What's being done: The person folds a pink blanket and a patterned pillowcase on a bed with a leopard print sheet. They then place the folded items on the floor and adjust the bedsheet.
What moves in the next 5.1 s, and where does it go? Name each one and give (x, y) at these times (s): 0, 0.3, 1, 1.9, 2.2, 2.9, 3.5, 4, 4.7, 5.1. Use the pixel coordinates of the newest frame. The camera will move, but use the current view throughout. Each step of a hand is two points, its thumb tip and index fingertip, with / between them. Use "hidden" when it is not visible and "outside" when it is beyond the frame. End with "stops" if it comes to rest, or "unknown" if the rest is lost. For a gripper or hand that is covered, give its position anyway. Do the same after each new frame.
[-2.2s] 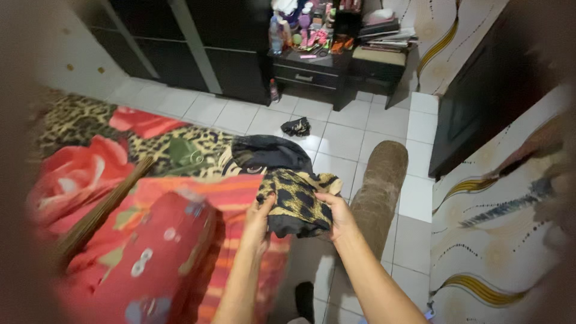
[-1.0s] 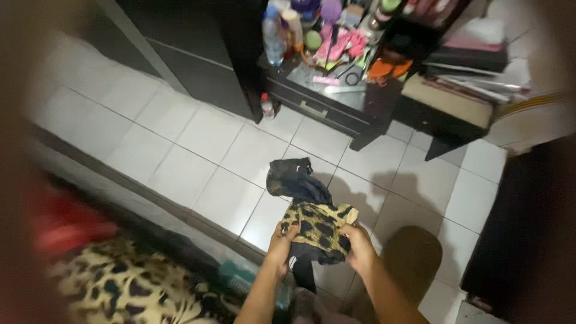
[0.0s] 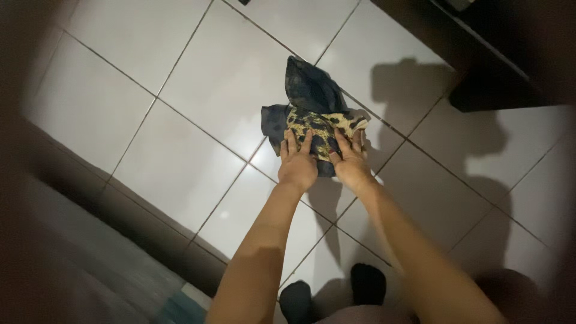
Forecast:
left hand: (314, 156)/(309, 129) (316, 182)/(305, 141) outside unknown
right hand: (329, 151)/(337, 126) (338, 167)/(346, 141) outside/(301, 315) outside unknown

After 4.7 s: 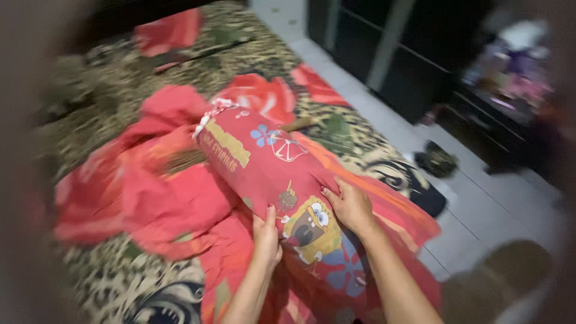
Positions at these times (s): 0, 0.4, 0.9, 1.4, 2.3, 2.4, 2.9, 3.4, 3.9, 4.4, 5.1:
red cartoon bolster: (301, 216) (438, 245) outside outside (562, 318) (566, 319) outside outside outside hidden hidden
left hand: (271, 207)/(264, 195) (415, 208)/(413, 197) (559, 264)/(554, 258) outside (545, 297)/(545, 291) (551, 291)/(548, 301) (531, 290)/(534, 289) (548, 252)/(546, 239) (510, 215)/(504, 195) (401, 202)/(386, 184) (287, 170)/(268, 162)
right hand: (323, 192)/(331, 185) (474, 244)/(486, 245) outside outside outside outside (545, 294)/(549, 296) (557, 255)/(563, 254) (520, 221)/(523, 211) (414, 191)/(409, 179) (300, 143)/(296, 132)

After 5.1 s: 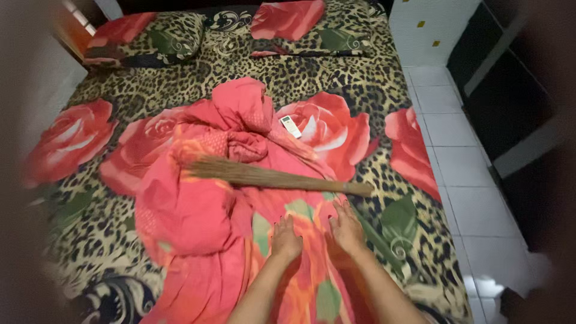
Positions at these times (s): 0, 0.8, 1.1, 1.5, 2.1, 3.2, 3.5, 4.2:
brown stick broom: (275, 178) (297, 155) (340, 139) (351, 148) stops
pink floral blanket: (248, 216) (248, 216) (248, 216) (244, 196) (239, 201) (241, 172) (237, 175) (239, 207)
left hand: (301, 238)/(288, 215) (313, 230)/(303, 213) (311, 230)/(302, 214) (242, 195)/(237, 176) (264, 265)/(261, 269) (244, 171)/(234, 148) (216, 158)/(213, 152) (248, 232)/(245, 197)
right hand: (331, 220)/(336, 203) (357, 185)/(360, 172) (364, 174)/(370, 163) (316, 181)/(329, 167) (219, 169)/(230, 142) (247, 132)/(246, 126) (241, 144)/(244, 135) (234, 247)/(236, 242)

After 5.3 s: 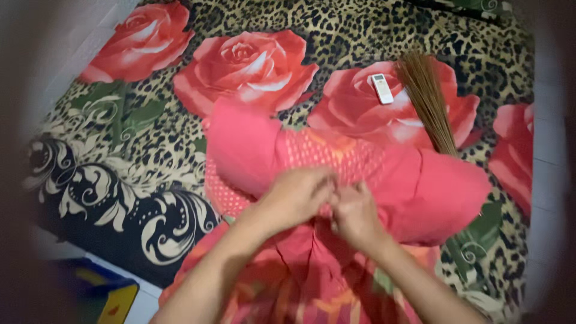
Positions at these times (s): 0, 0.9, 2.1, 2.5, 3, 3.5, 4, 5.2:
pink floral blanket: (333, 202) outside outside outside outside outside outside outside
left hand: (323, 190)/(327, 185) outside/(291, 292) outside outside outside outside/(258, 312) (293, 271)/(264, 295) outside
right hand: (338, 217)/(331, 202) (314, 315)/(322, 286) (304, 266)/(305, 224) (305, 261)/(305, 229) outside (359, 309)/(357, 295) (318, 218)/(324, 184) outside

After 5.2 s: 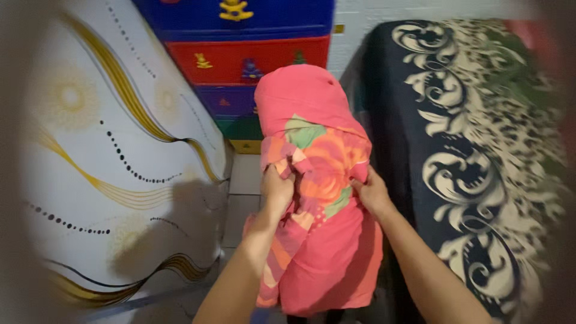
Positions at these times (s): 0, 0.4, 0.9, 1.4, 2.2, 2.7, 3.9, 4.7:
pink floral blanket: (317, 184) (251, 148) (244, 141) (241, 165) (261, 144) (261, 144) hidden hidden
left hand: (294, 173)/(278, 166) (237, 172)/(235, 173) (222, 178)/(217, 175) (241, 187)/(235, 180) (281, 179)/(275, 167) (342, 159)/(344, 140) (567, 101)/outside outside
right hand: (352, 181)/(353, 172) (288, 165)/(287, 150) (265, 181)/(266, 173) (253, 202)/(254, 186) (281, 176)/(286, 162) (356, 161)/(369, 151) outside outside

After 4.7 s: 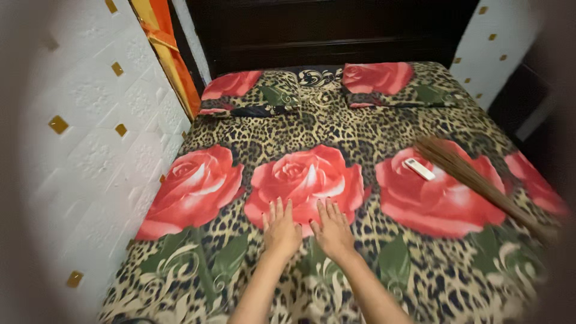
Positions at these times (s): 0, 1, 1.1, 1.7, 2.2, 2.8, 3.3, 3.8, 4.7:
leopard and rose print pillow: (250, 93) (250, 93) (250, 93) (250, 93) (250, 93) (250, 93) (250, 93) (251, 92) (264, 101)
left hand: (298, 228)/(287, 200) (278, 148)/(270, 127) (273, 142)/(268, 122) (243, 118)/(243, 100) (266, 99)/(260, 86) (274, 90)/(268, 80) (258, 90)/(257, 82) (250, 107)/(244, 95) (263, 104)/(263, 102)
right hand: (312, 222)/(321, 200) (303, 140)/(311, 123) (299, 139)/(307, 122) (262, 109)/(275, 98) (280, 96)/(287, 85) (290, 87)/(294, 80) (273, 92)/(280, 87) (262, 100)/(269, 87) (289, 104)/(287, 96)

